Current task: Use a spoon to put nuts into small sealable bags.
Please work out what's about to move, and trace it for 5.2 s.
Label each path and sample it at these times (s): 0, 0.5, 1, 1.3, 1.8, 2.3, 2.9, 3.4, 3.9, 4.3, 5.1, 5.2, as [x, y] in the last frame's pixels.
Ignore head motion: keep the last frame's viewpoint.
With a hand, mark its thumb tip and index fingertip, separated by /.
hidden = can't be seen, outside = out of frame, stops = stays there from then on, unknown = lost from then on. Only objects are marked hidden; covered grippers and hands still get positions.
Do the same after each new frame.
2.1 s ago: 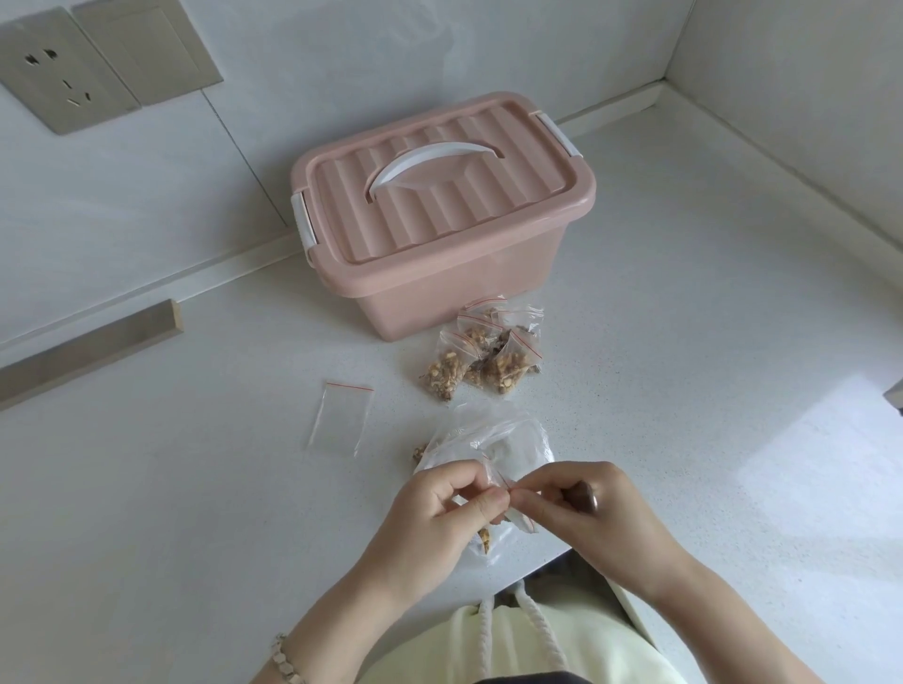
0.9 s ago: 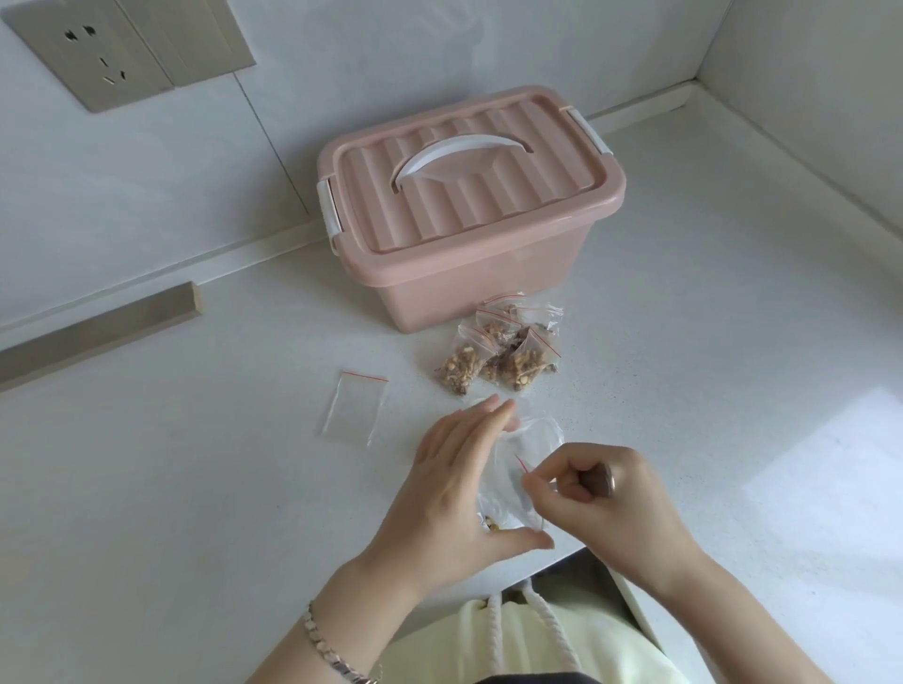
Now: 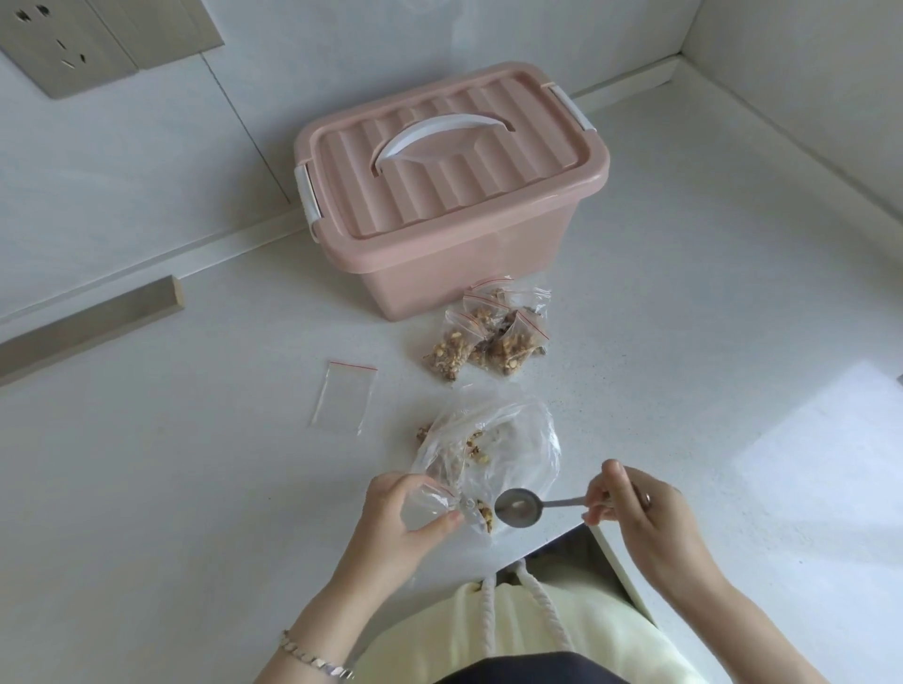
metal spoon: [557, 503] [555, 507] [546, 492] [548, 480] [519, 448] [535, 460] [583, 439] [515, 450] [558, 452] [536, 457] [516, 457] [513, 454]
small clear zip bag: [432, 505] [447, 498] [434, 485] [415, 476] [439, 446] [438, 456] [452, 466] [469, 475] [464, 487] [461, 491] [432, 476] [436, 474]
large clear plastic bag of nuts: [488, 454] [493, 458] [484, 450] [474, 448] [488, 441] [489, 446] [485, 447] [485, 447] [485, 447] [485, 447] [472, 434] [474, 433]
left hand: [461, 518]/[450, 494] [477, 501]/[471, 488] [465, 487]/[456, 475] [441, 473]/[428, 449] [463, 438]/[455, 432] [466, 458]/[454, 437] [478, 480]/[462, 433] [497, 485]/[487, 452] [480, 503]/[479, 465] [475, 496]/[463, 461] [455, 475]/[446, 452] [459, 476]/[450, 448]
right hand: [608, 462]/[584, 506] [604, 466]/[582, 516] [604, 445]/[577, 497] [600, 447]/[573, 489] [548, 434]/[528, 454] [576, 444]/[548, 463] [661, 392]/[617, 433] [549, 402]/[525, 448] [602, 409]/[578, 451] [573, 432]/[552, 461] [560, 439]/[531, 461] [555, 435]/[527, 457]

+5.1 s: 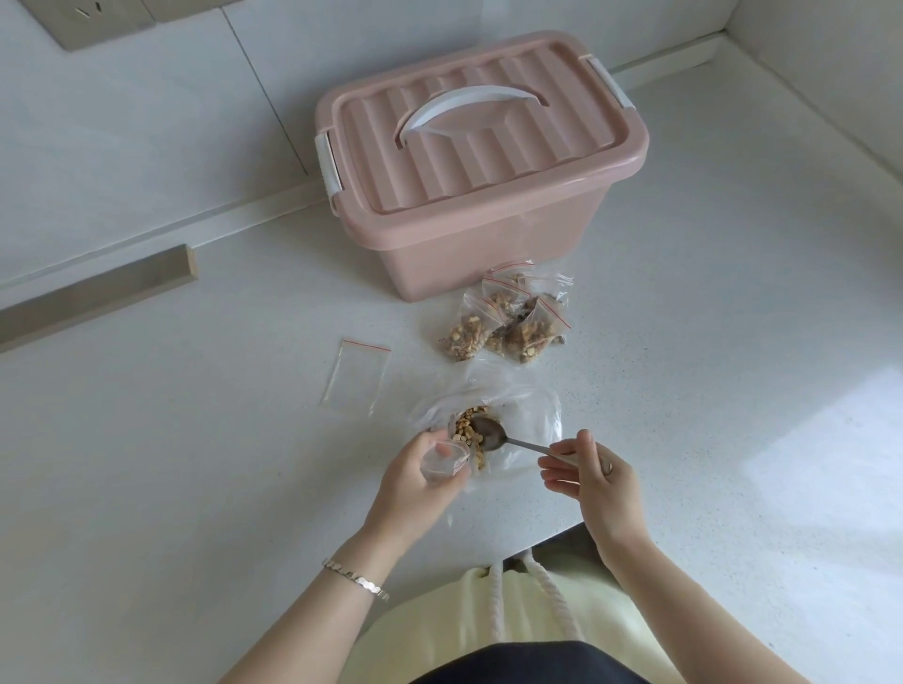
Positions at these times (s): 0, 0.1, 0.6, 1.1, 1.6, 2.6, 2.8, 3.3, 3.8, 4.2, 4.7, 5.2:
metal spoon: [532, 447] [529, 444] [551, 450] [546, 436] [532, 440] [510, 444] [514, 449] [549, 453] [517, 451] [563, 426] [540, 427] [528, 439]
small clear zip bag: [444, 461] [448, 459] [435, 456] [438, 464] [431, 472] [430, 468] [426, 460] [436, 471] [458, 481] [456, 477] [457, 449] [459, 469]
left hand: [468, 462]/[459, 438] [472, 463]/[463, 434] [471, 460]/[457, 444] [464, 465]/[454, 447] [458, 474]/[447, 459] [455, 470]/[447, 451] [458, 463]/[445, 454] [459, 475]/[449, 455] [473, 483]/[460, 454] [473, 483]/[464, 461] [478, 454]/[470, 448] [481, 475]/[476, 455]
right hand: [579, 431]/[547, 452] [573, 427]/[543, 448] [607, 437]/[575, 454] [596, 403]/[565, 433] [572, 408]/[545, 438] [540, 414]/[519, 444] [549, 425]/[521, 450] [608, 428]/[575, 455] [545, 399]/[528, 448] [612, 391]/[580, 428] [584, 408]/[554, 433] [573, 422]/[542, 445]

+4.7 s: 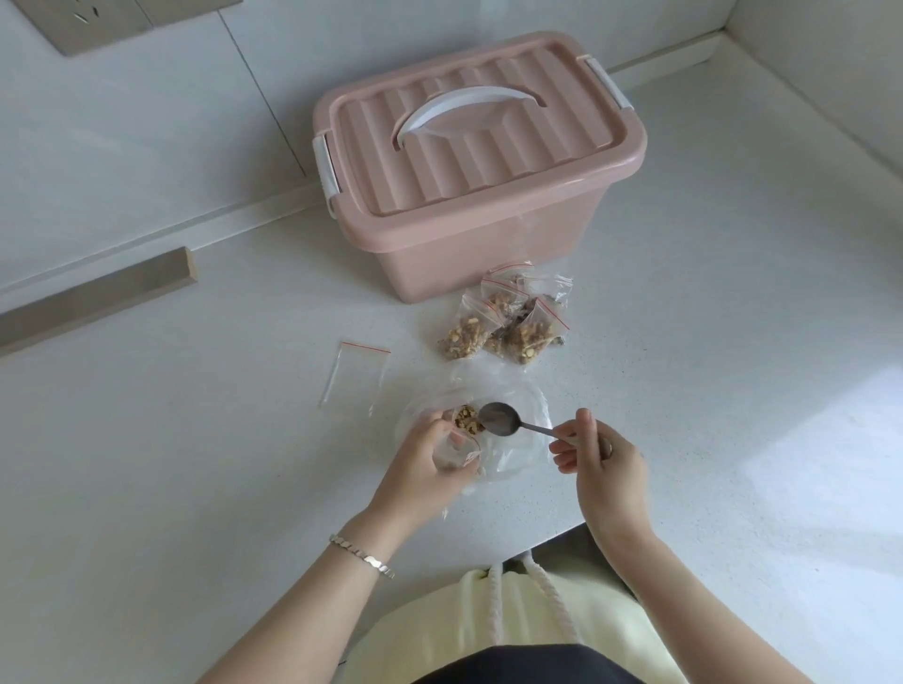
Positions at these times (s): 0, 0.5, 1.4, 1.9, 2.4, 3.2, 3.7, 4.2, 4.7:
metal spoon: [539, 429] [527, 441] [546, 438] [515, 451] [542, 456] [511, 454] [522, 425] [514, 460] [548, 446]
small clear zip bag: [456, 451] [458, 471] [443, 475] [454, 477] [441, 475] [445, 476] [457, 482] [459, 485] [436, 476]
large clear plastic bag of nuts: [476, 424] [479, 424] [472, 431] [471, 429] [474, 437] [472, 437] [472, 437] [474, 438] [459, 431]
left hand: [477, 456]/[469, 450] [480, 477]/[475, 456] [459, 481]/[448, 471] [467, 485]/[462, 475] [459, 476]/[452, 466] [469, 478]/[453, 452] [474, 486]/[469, 467] [482, 490]/[476, 479] [451, 480]/[440, 464]
right hand: [582, 409]/[553, 435] [572, 423]/[541, 447] [602, 417]/[568, 438] [555, 430]/[530, 454] [601, 435]/[568, 459] [546, 422]/[530, 463] [551, 420]/[532, 439] [551, 439]/[523, 462] [610, 428]/[574, 449]

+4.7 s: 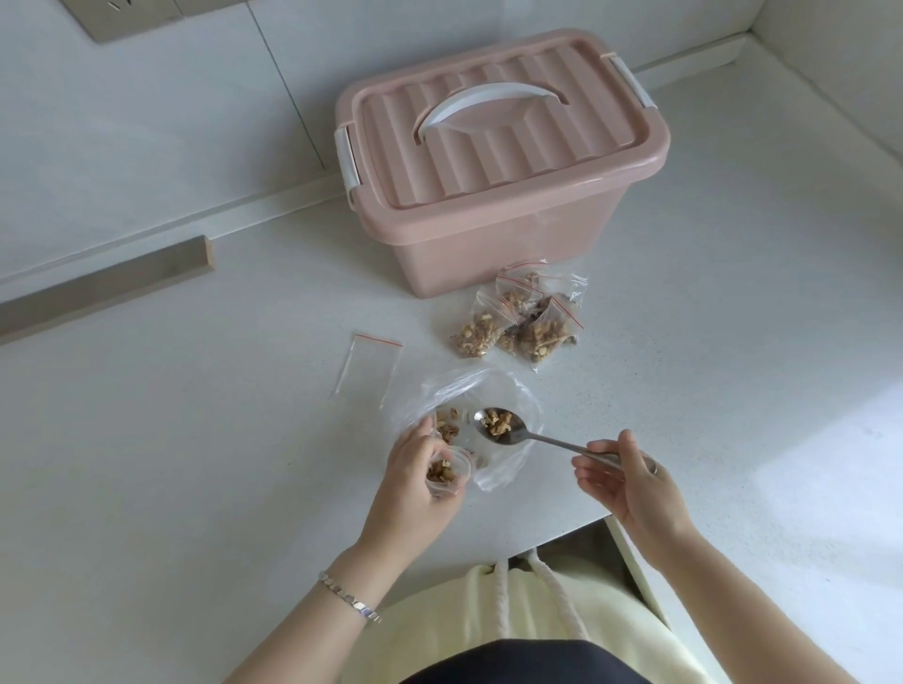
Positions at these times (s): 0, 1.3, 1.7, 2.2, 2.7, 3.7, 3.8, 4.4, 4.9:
metal spoon: [559, 444] [529, 465] [550, 466] [566, 461] [588, 445] [535, 431] [537, 436] [571, 452] [561, 456]
small clear zip bag: [446, 470] [429, 474] [449, 466] [455, 467] [469, 473] [461, 456] [461, 454] [458, 458] [481, 466]
large clear plastic bag of nuts: [470, 426] [471, 441] [497, 444] [505, 442] [494, 426] [494, 426] [494, 426] [508, 429] [507, 426]
left hand: [461, 474]/[450, 457] [451, 478]/[445, 471] [477, 474]/[471, 461] [485, 472]/[479, 458] [488, 485]/[478, 465] [486, 460]/[477, 447] [486, 459]/[477, 446] [485, 464]/[475, 456] [500, 470]/[482, 445]
right hand: [622, 428]/[586, 448] [565, 444]/[546, 471] [602, 449]/[569, 472] [621, 445]/[586, 468] [662, 405]/[617, 449] [569, 430]/[546, 449] [576, 428]/[549, 447] [633, 444]/[599, 460] [607, 434]/[581, 469]

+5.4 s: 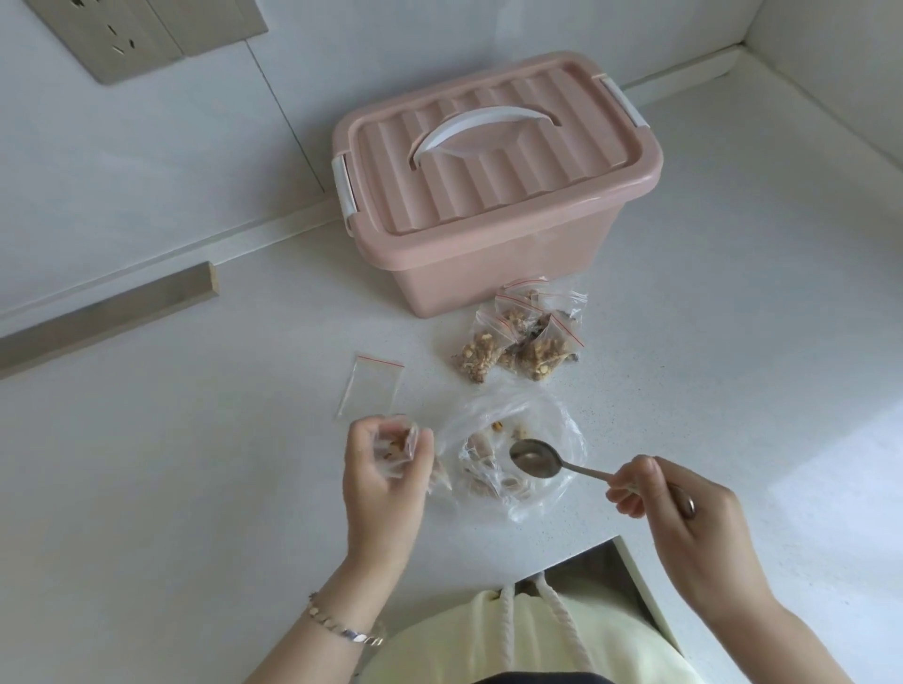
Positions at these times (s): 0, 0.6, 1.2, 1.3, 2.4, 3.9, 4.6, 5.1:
metal spoon: [588, 471] [606, 457] [629, 451] [562, 425] [593, 401] [633, 457] [611, 420] [618, 427]
small clear zip bag: [395, 448] [466, 358] [458, 369] stops
small clear zip bag: [370, 388] [370, 388] [370, 388] [370, 388] [370, 388] [370, 388] [374, 385] [430, 389]
large clear plastic bag of nuts: [505, 448] [505, 448] [514, 453] [514, 454] [538, 468] [506, 442] [518, 455] [518, 455]
left hand: [426, 430]/[407, 428] [493, 363]/[449, 325] [489, 456]/[466, 409] [491, 453]/[466, 406] [491, 473]/[484, 395] [451, 472]/[479, 410] [402, 402]/[351, 373] [450, 407]/[431, 393]
right hand: [660, 463]/[608, 489] [651, 445]/[626, 477] [532, 429]/[564, 401] [534, 444]/[553, 439] [556, 413]/[572, 384] [520, 484]/[524, 393] [557, 415]/[552, 388] [555, 413]/[552, 396]

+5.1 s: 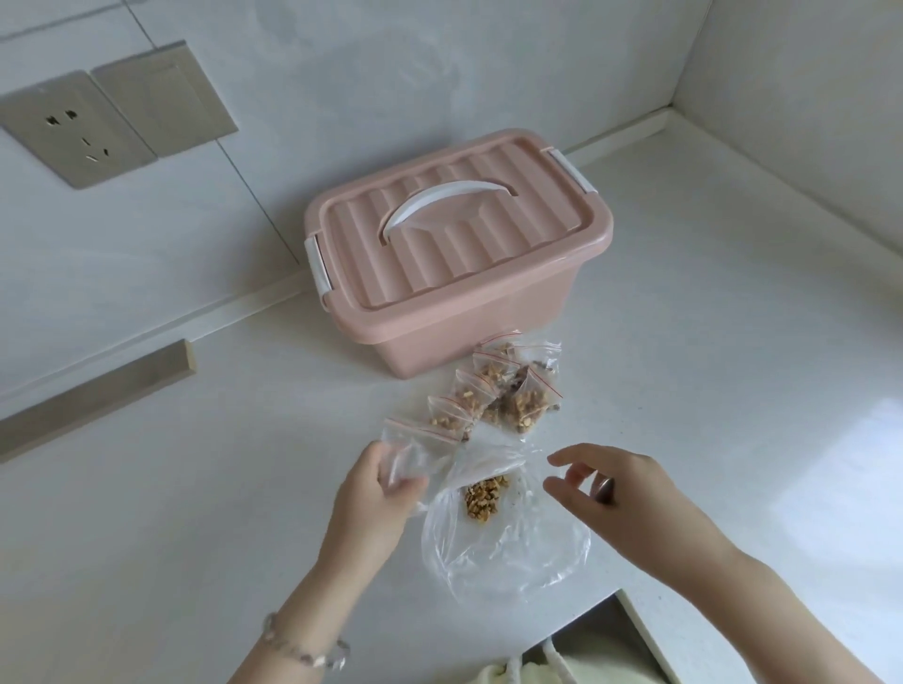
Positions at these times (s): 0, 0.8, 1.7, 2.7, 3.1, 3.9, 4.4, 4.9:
metal spoon: [602, 488] [609, 497] [641, 580] [633, 542] [667, 565] [627, 522] [588, 540] [548, 510]
small clear zip bag: [416, 460] [560, 478] [554, 518] [554, 539] [531, 534] [499, 527] [443, 543] [469, 513]
left hand: [437, 477]/[417, 464] [589, 479]/[567, 502] [556, 502]/[559, 504] [551, 528]/[562, 548] [514, 542]/[486, 558] [536, 548]/[500, 488] [486, 568]/[461, 539] [499, 520]/[487, 520]
right hand: [540, 479]/[536, 460] [566, 478]/[550, 477] [561, 508]/[543, 504] [549, 518]/[546, 542] [558, 521]/[557, 540] [552, 487]/[563, 526] [642, 487]/[609, 529] [584, 495]/[560, 510]

